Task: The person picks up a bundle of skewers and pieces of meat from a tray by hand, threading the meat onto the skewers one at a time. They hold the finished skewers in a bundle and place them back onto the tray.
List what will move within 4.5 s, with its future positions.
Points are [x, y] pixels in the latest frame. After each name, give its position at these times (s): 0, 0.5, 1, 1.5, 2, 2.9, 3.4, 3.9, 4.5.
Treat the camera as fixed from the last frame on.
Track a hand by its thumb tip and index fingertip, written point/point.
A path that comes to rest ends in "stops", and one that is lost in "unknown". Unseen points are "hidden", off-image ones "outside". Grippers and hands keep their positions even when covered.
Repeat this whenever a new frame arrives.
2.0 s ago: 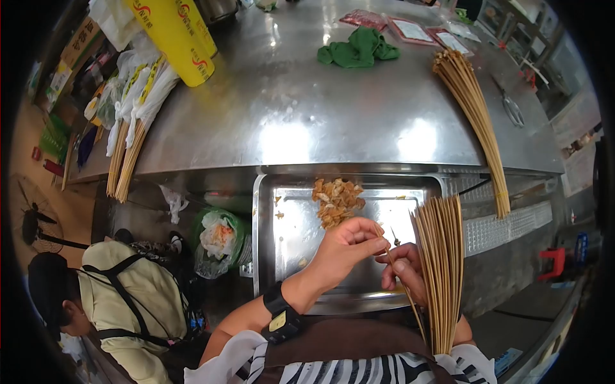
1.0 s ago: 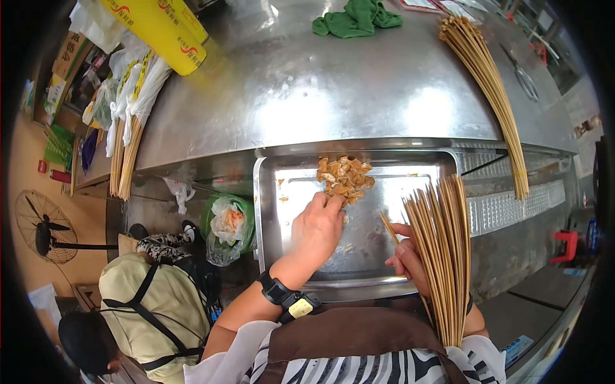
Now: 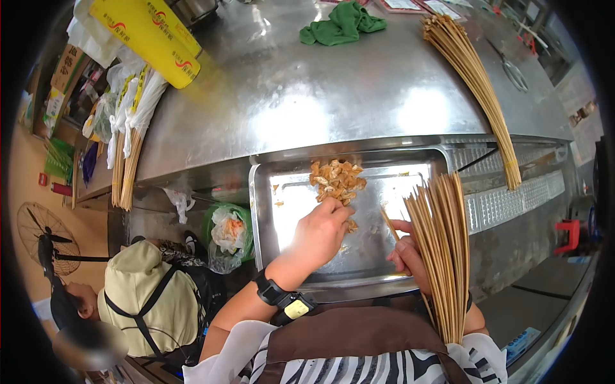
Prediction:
single bamboo skewer: [409, 261] [413, 259] [409, 258] [404, 257] [400, 256] [394, 254] stops
small brown meat piece: [351, 225] [362, 223] [383, 241] [371, 226] [359, 212] [362, 206] [364, 209] [370, 212] [369, 213]
left hand: [345, 223]/[351, 213] [357, 223]/[359, 219] [376, 239]/[384, 235] [386, 243]/[396, 229] [353, 210]/[355, 205] [356, 209]/[361, 200] [357, 207]/[365, 202] [365, 213]/[373, 207] [360, 206]/[369, 203]
right hand: [403, 244]/[396, 224] [403, 241]/[395, 232] [387, 250]/[390, 237] [397, 243]/[398, 229] [394, 246]/[388, 228] [387, 249]/[379, 232] [387, 249]/[379, 221] stops

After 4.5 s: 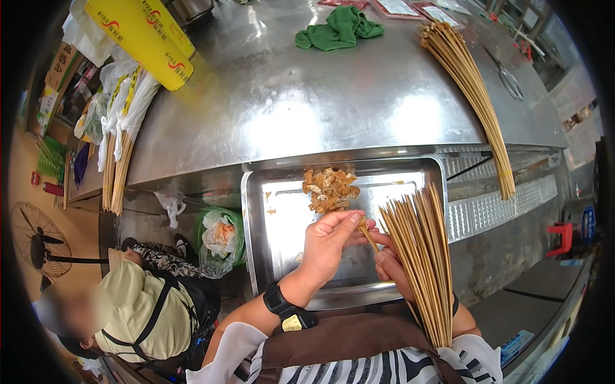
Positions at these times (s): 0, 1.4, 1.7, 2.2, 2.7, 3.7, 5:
bundle of bamboo skewers: [425, 261] [431, 266] [438, 266] [435, 264] [429, 261] [441, 256] [426, 262]
single bamboo skewer: [387, 264] [400, 280] [404, 282] [402, 282] [403, 278] [405, 272] [388, 273]
small brown meat piece: [362, 224] [378, 240] [389, 234] [389, 233] hidden hidden hidden
left hand: [354, 217]/[363, 214] [372, 232]/[378, 234] [381, 232]/[384, 234] [381, 231]/[383, 237] [385, 229]/[388, 217] [315, 209]/[313, 205] [341, 216]/[344, 206]
right hand: [379, 262]/[373, 236] [387, 257]/[387, 245] [392, 274]/[385, 275] [390, 280]/[377, 283] [373, 273]/[370, 265] [393, 251]/[387, 227] [376, 268]/[370, 239]

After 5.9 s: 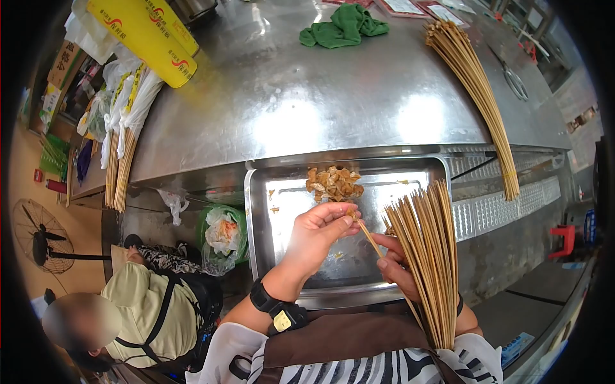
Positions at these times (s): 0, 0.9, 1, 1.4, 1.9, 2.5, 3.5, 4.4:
small brown meat piece: [355, 215] [353, 210] [353, 211] [357, 214] [360, 217] [368, 225] [363, 218] [378, 232]
left hand: [348, 217]/[354, 208] [347, 214]/[350, 201] [347, 215]/[350, 201] [349, 215]/[353, 206] [353, 219]/[357, 210] [361, 224]/[365, 215] [354, 213]/[363, 209] [369, 229]/[379, 231]
right hand: [380, 265]/[374, 237] [380, 264]/[375, 237] [380, 264]/[375, 237] [379, 263]/[374, 237] [381, 262]/[376, 236] [383, 261]/[377, 235] [383, 258]/[374, 233] [384, 255]/[391, 249]

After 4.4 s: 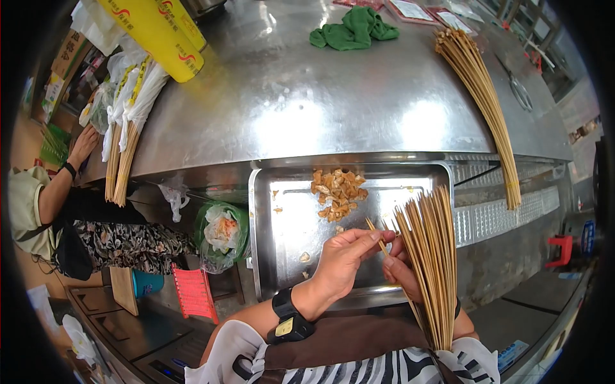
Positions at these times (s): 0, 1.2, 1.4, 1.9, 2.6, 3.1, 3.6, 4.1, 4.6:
single bamboo skewer: [397, 273] hidden hidden [404, 283] [402, 275] [400, 278] stops
small brown meat piece: [382, 237] [398, 238] [395, 238] [395, 239] hidden hidden hidden hidden hidden
left hand: [373, 234]/[383, 236] [390, 233]/[390, 222] [385, 233]/[384, 224] [369, 228]/[370, 214] [347, 217]/[348, 206] [342, 212]/[344, 202] [350, 220]/[355, 206] [350, 216]/[359, 206] [352, 216]/[358, 215]
right hand: [388, 260]/[395, 254] [382, 273]/[379, 256] [383, 272]/[380, 246] [397, 259]/[395, 253] [393, 258]/[389, 239] [400, 265]/[387, 247] [388, 269]/[386, 249] stops

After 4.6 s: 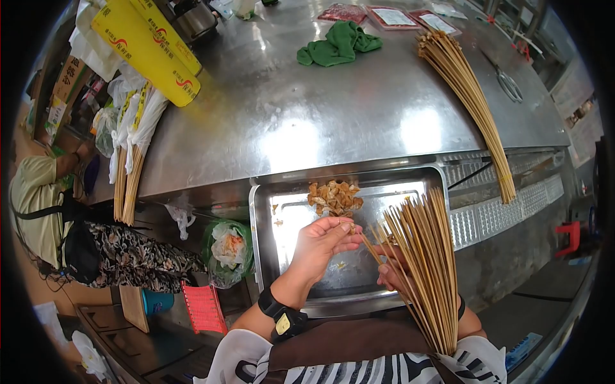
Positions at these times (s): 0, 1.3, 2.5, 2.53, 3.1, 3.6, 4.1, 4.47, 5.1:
small brown meat piece: [348, 227] [351, 226] [350, 226] [350, 226] [348, 223] [349, 224] [357, 230] [364, 235] [361, 234]
left hand: [346, 223]/[352, 222] [348, 231]/[352, 218] [348, 233]/[351, 225] [348, 233]/[351, 225] [349, 228]/[352, 223] [351, 231]/[352, 228] [356, 235]/[356, 226] [362, 240]/[362, 232] [353, 227]/[359, 225]

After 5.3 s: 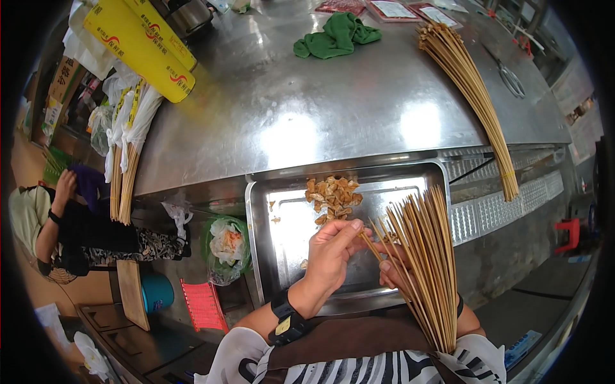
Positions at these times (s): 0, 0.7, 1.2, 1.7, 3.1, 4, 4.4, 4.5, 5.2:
bundle of bamboo skewers: [429, 266] [428, 268] [431, 269] [433, 271] [433, 266] [444, 266] [440, 263] [439, 263] [437, 269]
single bamboo skewer: [393, 278] [395, 283] [400, 285] [403, 286] [396, 288] [409, 283] [406, 281] [404, 280] [402, 288]
small brown meat piece: [361, 231] [377, 242] [381, 247] [379, 247] hidden hidden hidden hidden hidden
small brown meat piece: hidden hidden hidden hidden hidden hidden [320, 219] [322, 218] [347, 221]
left hand: [354, 224]/[360, 226] [367, 239]/[374, 242] [374, 243]/[379, 248] [369, 234]/[366, 221] [369, 234]/[375, 227] [298, 211]/[301, 205] [322, 226]/[319, 215] [324, 225]/[321, 215] [340, 224]/[345, 216]
right hand: [382, 268]/[373, 241] [384, 263]/[385, 247] [387, 267]/[388, 248] [383, 286]/[384, 248] [379, 278]/[368, 253] [399, 257]/[390, 238] [396, 257]/[387, 238] [394, 258]/[385, 238] [387, 269]/[381, 245]

